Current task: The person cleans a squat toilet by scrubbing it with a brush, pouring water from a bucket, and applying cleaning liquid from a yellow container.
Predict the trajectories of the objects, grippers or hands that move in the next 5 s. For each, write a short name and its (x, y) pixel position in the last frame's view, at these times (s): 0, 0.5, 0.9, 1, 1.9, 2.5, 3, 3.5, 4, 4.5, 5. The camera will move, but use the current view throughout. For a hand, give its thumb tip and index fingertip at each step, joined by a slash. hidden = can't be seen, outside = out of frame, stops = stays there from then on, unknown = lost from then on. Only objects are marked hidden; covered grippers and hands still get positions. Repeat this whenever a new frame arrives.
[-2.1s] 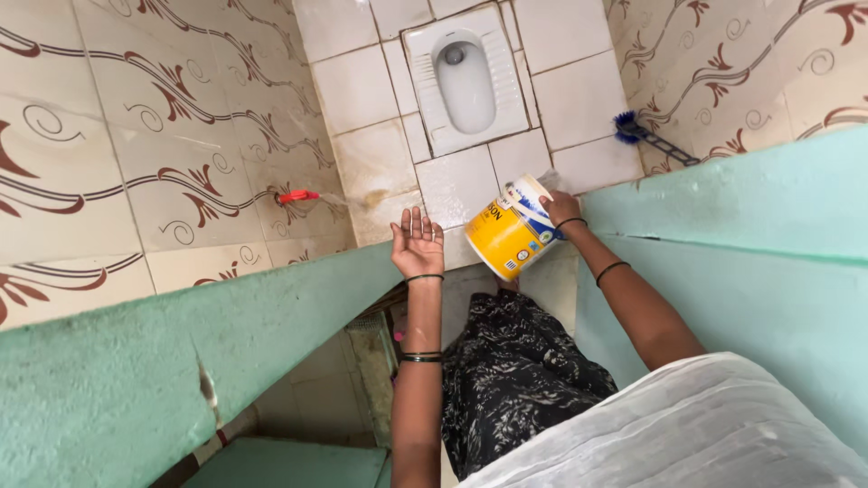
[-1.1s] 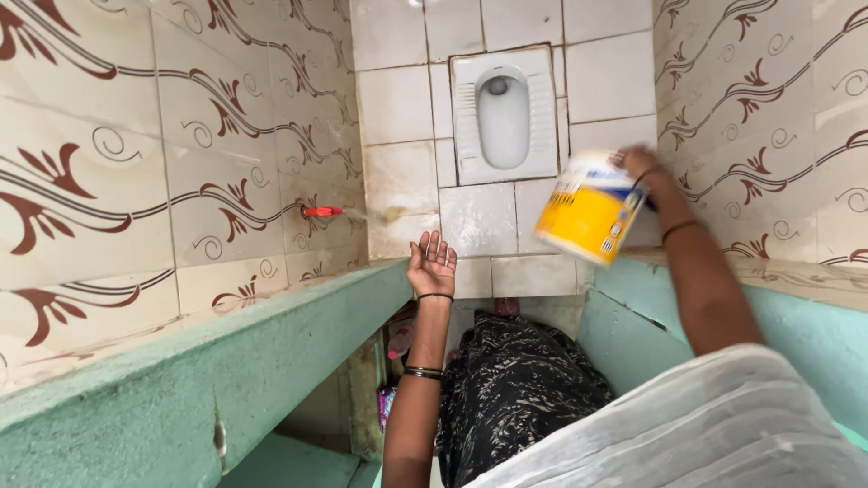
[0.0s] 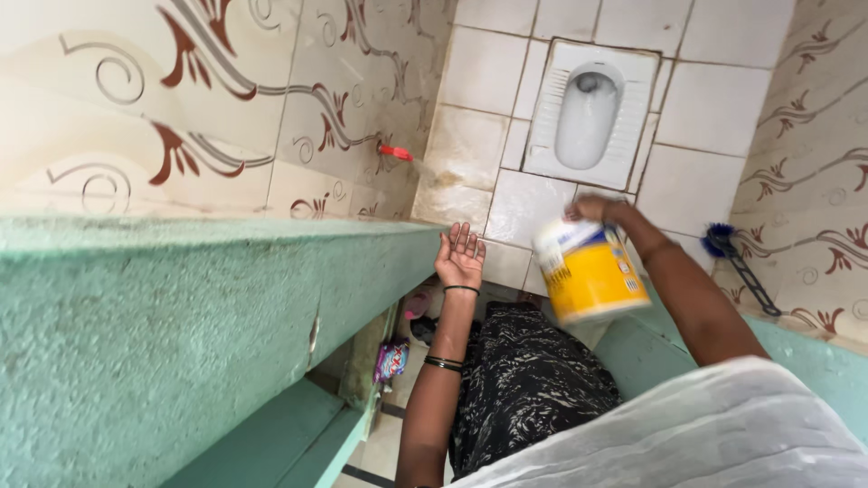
yellow and white paint bucket: (589, 267) (568, 219) (607, 259) (606, 257) (448, 184) (429, 180) stops
left hand: (442, 235)/(457, 227) (432, 249)/(447, 239) (430, 252)/(446, 244) (433, 254)/(449, 246) (460, 264)/(472, 260) (479, 246)/(494, 242) (462, 227)/(480, 217) (426, 265)/(442, 253) (427, 274)/(445, 261) (453, 265)/(471, 253) (451, 269)/(468, 258)
right hand: (562, 222)/(561, 219) (542, 179)/(552, 178) (583, 260)/(581, 253) (583, 259)/(581, 254) (460, 217)/(460, 199) (610, 318)/(614, 324) (698, 257)/(684, 252) (657, 244)/(649, 239) (590, 245)/(581, 248) (536, 244)/(527, 249) (537, 232)/(529, 235)

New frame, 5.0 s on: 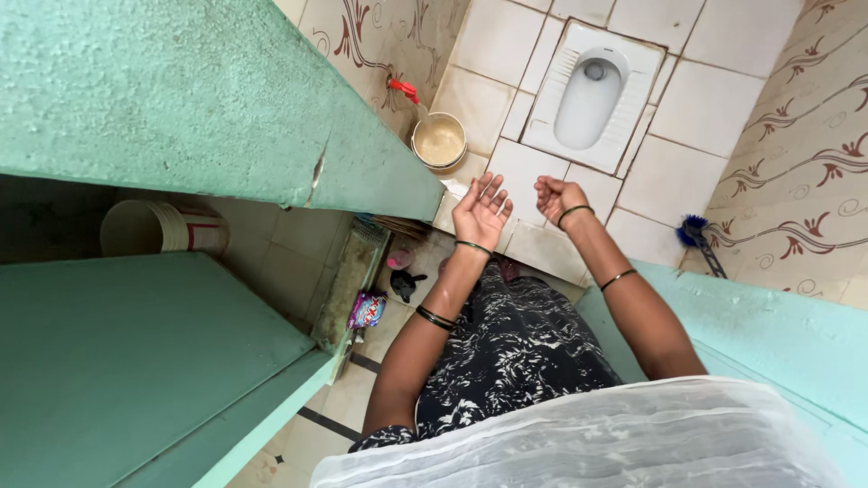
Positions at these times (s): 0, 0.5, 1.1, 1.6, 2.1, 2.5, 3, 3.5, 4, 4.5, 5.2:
red plastic tap handle: (400, 85) (400, 85) (400, 85) (400, 85) (400, 85) (400, 85) (400, 85) (400, 85) (400, 85) (400, 85) (415, 99)
left hand: (473, 181)/(489, 175) (458, 184)/(472, 179) (434, 169)/(448, 163) (449, 151)/(462, 148) (447, 159)/(459, 157) (441, 170)/(454, 166) (439, 172)/(451, 169) (442, 172)/(456, 169) (439, 175)/(450, 172) (440, 185)/(452, 183) (454, 206)/(464, 204)
right hand: (550, 175)/(542, 176) (554, 156)/(548, 159) (505, 123)/(498, 125) (507, 118)/(499, 121) (511, 119)/(505, 122) (506, 123)/(500, 127) (501, 125)/(493, 129) (501, 123)/(494, 127) (499, 127)/(493, 131) (480, 124)/(478, 126) (427, 110)/(425, 108)

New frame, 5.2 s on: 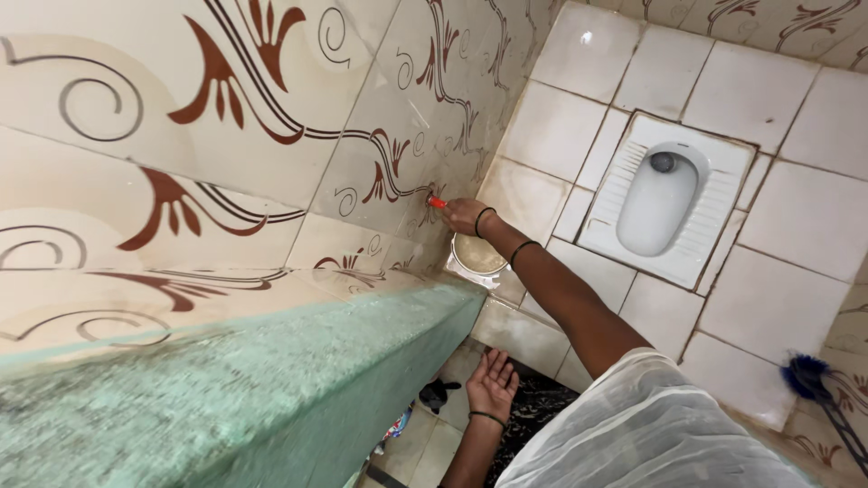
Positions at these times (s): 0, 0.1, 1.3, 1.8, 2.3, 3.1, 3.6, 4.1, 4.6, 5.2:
red plastic tap handle: (438, 203) (435, 202) (428, 211) (392, 229) stops
left hand: (483, 355)/(497, 349) (488, 356)/(502, 352) (478, 326)/(493, 318) (481, 348)/(499, 339) (454, 407)/(476, 396) (367, 469)/(381, 455) (309, 468)/(324, 454) (322, 456)/(337, 447) (411, 458)/(425, 452) outside
right hand: (451, 222)/(449, 218) (448, 222)/(446, 217) (434, 215)/(445, 204) (605, 366)/(630, 356) (715, 466)/(706, 476) (668, 455)/(657, 464) (551, 456)/(553, 452) outside outside outside

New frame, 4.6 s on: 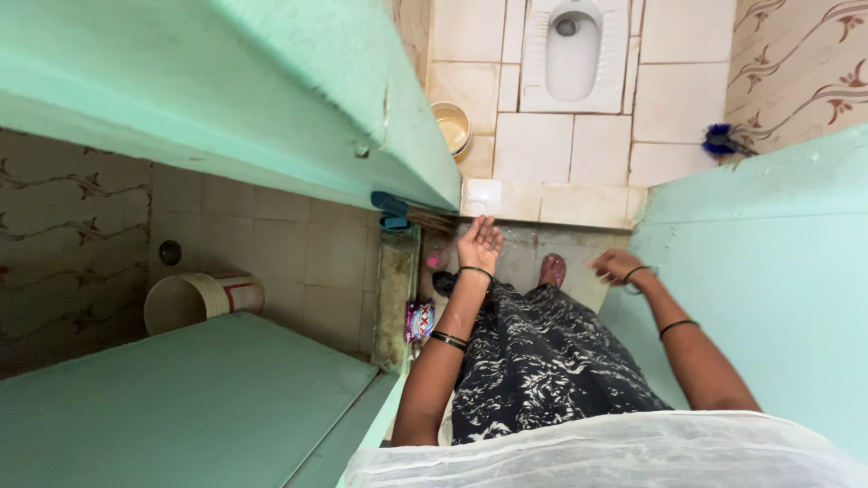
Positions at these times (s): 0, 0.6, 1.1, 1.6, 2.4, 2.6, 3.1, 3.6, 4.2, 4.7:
yellow and white paint bucket: (452, 131) (452, 131) (452, 131) (452, 131) (440, 113) (445, 113) (532, 146) (527, 125) (533, 144) (531, 152)
left hand: (476, 221)/(483, 218) (533, 274)/(548, 257) (510, 363)/(516, 356) (494, 326)/(499, 322) (498, 104)/(495, 97) (491, 108)/(486, 101) (480, 110)/(480, 106) (515, 108)/(512, 102) (543, 122)/(539, 119) (536, 114)/(533, 112)
right hand: (580, 261)/(590, 268) (585, 317)/(581, 317) (595, 351)/(590, 355) (570, 289)/(559, 296) (459, 134)/(458, 134) (469, 129)/(467, 127) (512, 127)/(514, 121) (531, 121)/(532, 111) (566, 91)/(562, 92) (535, 98)/(534, 103)

